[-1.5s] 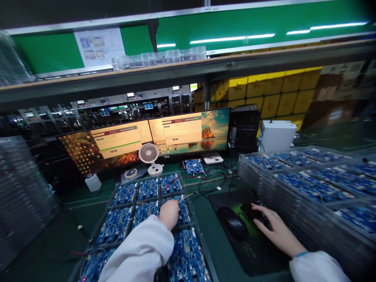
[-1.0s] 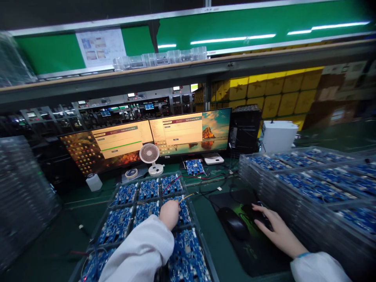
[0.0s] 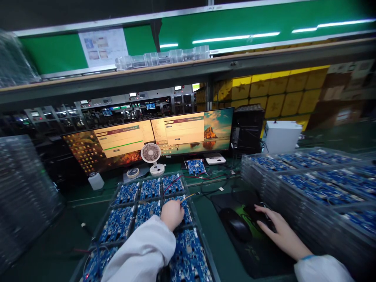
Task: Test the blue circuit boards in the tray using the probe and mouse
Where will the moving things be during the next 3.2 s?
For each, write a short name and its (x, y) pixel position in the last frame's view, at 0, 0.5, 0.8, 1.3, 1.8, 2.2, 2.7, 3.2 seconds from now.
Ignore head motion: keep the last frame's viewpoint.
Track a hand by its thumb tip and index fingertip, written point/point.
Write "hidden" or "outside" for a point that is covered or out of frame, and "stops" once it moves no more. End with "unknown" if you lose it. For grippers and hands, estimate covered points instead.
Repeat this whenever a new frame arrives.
yellow test probe cable: (187, 198) (187, 198) (187, 198) (186, 198) (186, 195) (190, 202) (187, 206) (185, 204)
left hand: (180, 207)/(179, 208) (180, 207)/(179, 208) (180, 206)/(179, 208) (179, 203)/(178, 205) (179, 201)/(178, 203) (184, 209)/(186, 206) (180, 210)/(181, 209) (162, 200)/(163, 198)

